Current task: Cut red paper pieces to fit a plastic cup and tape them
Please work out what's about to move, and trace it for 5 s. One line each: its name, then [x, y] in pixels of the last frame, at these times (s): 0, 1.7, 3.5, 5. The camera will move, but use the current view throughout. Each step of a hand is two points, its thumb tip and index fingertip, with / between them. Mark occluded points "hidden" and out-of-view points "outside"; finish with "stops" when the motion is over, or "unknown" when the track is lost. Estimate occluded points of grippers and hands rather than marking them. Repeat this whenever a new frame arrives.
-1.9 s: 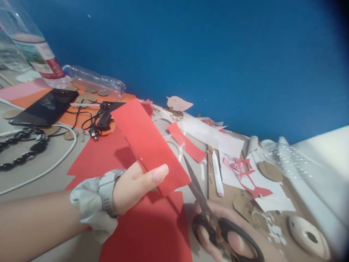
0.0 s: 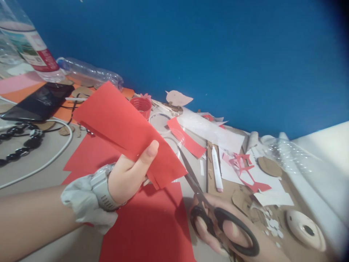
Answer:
right hand: [233, 230]/[202, 226] [227, 222]/[207, 228] [232, 232]/[202, 230] [233, 237]/[204, 231]

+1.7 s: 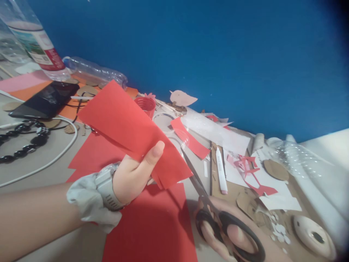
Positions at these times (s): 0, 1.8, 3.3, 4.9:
layered red paper rectangle: [137, 135] hidden [133, 135] [146, 141]
right hand: [235, 226]/[212, 231] [240, 236]/[207, 233] [241, 242]/[208, 234] [239, 245]/[208, 236]

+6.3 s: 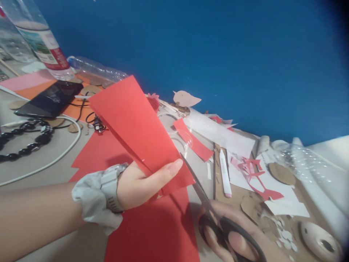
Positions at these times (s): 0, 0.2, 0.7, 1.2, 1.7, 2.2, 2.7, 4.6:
black-handled scissors: [210, 210] [210, 210] [211, 212] [212, 213] [213, 215] [217, 218] [218, 216] [215, 214]
layered red paper rectangle: [145, 136] [142, 136] [149, 140] [146, 142] [150, 146] [156, 152] [167, 167] [167, 170]
left hand: [179, 161]/[178, 173] [180, 159]/[175, 178] [181, 163]/[183, 180] [177, 154]/[179, 166] [179, 158]/[181, 170] [186, 166]/[180, 181] [194, 189]/[191, 196] [198, 198]/[195, 205]

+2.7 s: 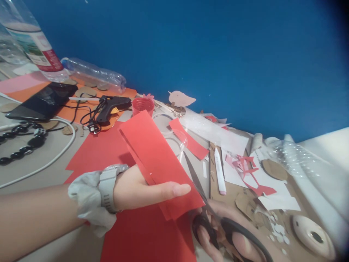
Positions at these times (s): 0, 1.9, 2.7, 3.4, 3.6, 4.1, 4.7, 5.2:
black-handled scissors: [210, 213] [208, 211] [207, 210] stops
left hand: [187, 187]/[184, 194] [190, 196]/[187, 202] [191, 197]/[189, 202] [191, 195]/[192, 199] [191, 194]/[193, 198] [190, 193]/[192, 198] stops
right hand: [243, 241]/[207, 238] [235, 238]/[209, 244] unknown

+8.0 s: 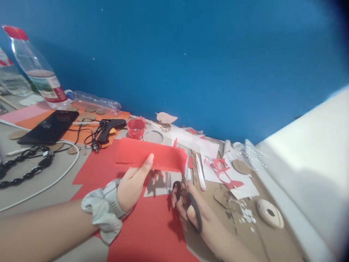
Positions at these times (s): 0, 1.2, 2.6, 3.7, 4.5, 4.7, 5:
black-handled scissors: [185, 191] [203, 180] [196, 173] stops
layered red paper rectangle: [153, 156] [172, 211] [175, 210] [168, 207] stops
right hand: [187, 202]/[177, 197] [191, 188]/[198, 184] [203, 184]/[204, 181] [186, 192]/[183, 175] [187, 195]/[180, 179] [187, 196]/[183, 186] [190, 188]/[189, 188]

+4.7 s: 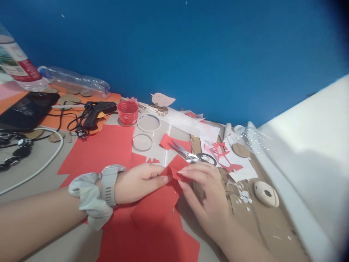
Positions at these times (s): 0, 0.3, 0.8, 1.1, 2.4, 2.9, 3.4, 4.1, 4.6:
layered red paper rectangle: [162, 192] [165, 193] [167, 179] [163, 181] [157, 156] [158, 155] [163, 167] [164, 172] [168, 173]
left hand: [172, 176]/[167, 186] [176, 183]/[173, 192] [174, 174]/[176, 180] [175, 171]/[182, 179] [163, 144]/[166, 151] [165, 148]/[166, 150] [172, 170]/[172, 164] [170, 175]/[175, 180] [173, 181]/[169, 184]
right hand: [184, 182]/[180, 172] [188, 174]/[187, 174] [187, 174]/[179, 170] [185, 178]/[173, 165] unknown

